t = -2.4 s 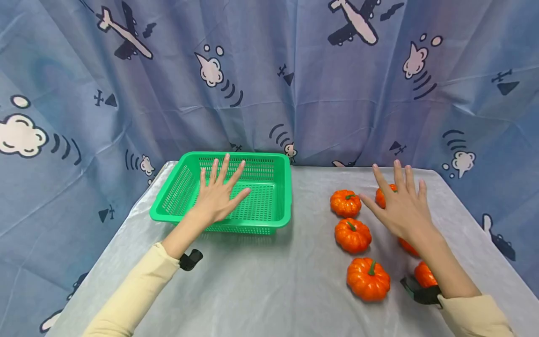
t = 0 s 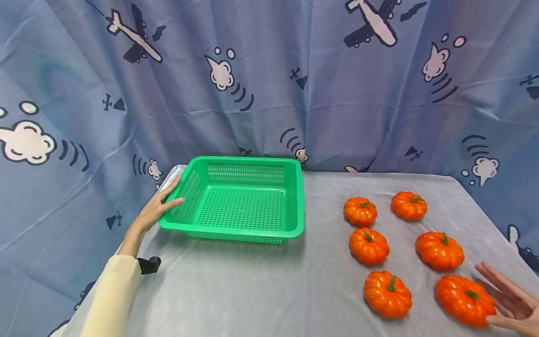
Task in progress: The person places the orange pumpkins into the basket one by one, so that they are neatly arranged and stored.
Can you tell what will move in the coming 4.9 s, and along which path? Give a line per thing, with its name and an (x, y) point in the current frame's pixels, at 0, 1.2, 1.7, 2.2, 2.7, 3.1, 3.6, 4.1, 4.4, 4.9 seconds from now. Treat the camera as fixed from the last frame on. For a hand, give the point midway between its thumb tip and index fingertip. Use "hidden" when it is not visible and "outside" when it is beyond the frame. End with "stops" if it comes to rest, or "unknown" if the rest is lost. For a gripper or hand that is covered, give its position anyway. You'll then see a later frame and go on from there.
orange pumpkin: (465, 301) hidden hidden hidden (454, 245) (426, 226) (397, 207) (374, 194) (362, 189) (343, 184)

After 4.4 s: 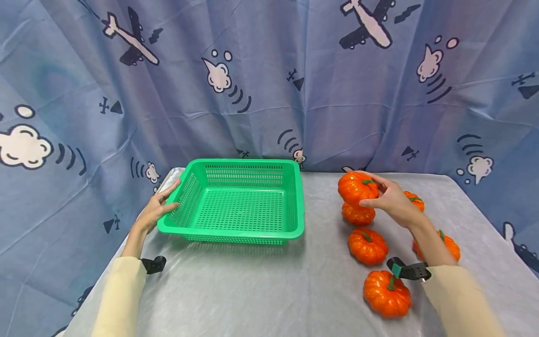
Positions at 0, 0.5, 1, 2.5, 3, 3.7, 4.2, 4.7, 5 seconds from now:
orange pumpkin: (359, 189) (341, 185) (325, 176) (271, 153) (250, 152) (232, 162) (229, 174) (228, 179) (223, 181)
right hand: (367, 186) (346, 181) (330, 174) (279, 150) (257, 150) (239, 160) (235, 171) (234, 177) (230, 178)

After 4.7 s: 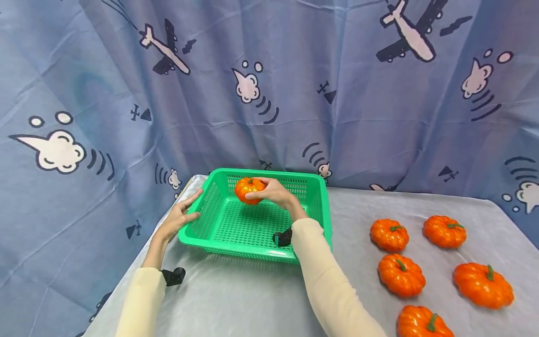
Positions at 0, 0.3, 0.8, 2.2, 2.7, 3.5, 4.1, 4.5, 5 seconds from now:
orange pumpkin: (250, 190) (245, 191) (245, 201) (241, 205) (233, 203) stops
right hand: (257, 188) (252, 189) (251, 197) (248, 202) (240, 201) (240, 201) (246, 197) (251, 191) (265, 187)

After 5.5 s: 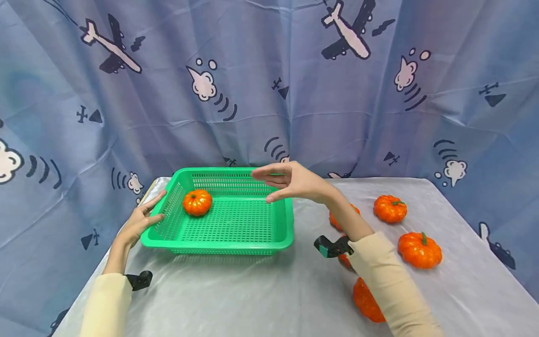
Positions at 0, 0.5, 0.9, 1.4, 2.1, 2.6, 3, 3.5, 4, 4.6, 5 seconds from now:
orange pumpkin: (371, 301) (371, 301) (371, 301) (371, 301) (371, 301) (371, 298) (369, 297) (356, 246) (309, 200) (257, 182) (235, 173)
right hand: (271, 188) (361, 221) (407, 259) (411, 291) (391, 292) (378, 291) (376, 290) (363, 241) (315, 196) (262, 179) (241, 170)

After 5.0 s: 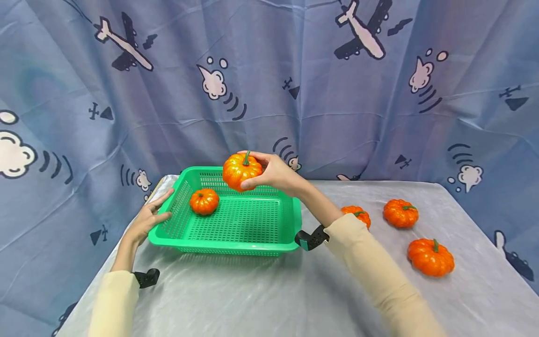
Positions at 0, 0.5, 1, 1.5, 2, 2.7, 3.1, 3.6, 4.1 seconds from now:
orange pumpkin: (243, 172) (223, 169) (212, 181) (200, 201) (197, 211) (202, 228) (203, 228) (195, 230) (193, 231)
right hand: (249, 170) (229, 168) (220, 179) (206, 197) (203, 209) (207, 226) (209, 227) (204, 228) (203, 228)

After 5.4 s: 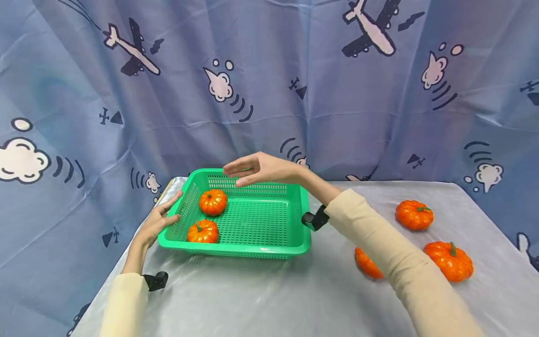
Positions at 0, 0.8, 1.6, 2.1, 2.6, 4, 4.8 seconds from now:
orange pumpkin: (449, 261) (449, 261) (449, 261) (449, 261) (447, 262) (416, 209) (320, 157)
right hand: (242, 179) (421, 228) (477, 247) (470, 261) (455, 253) (419, 204) (325, 155)

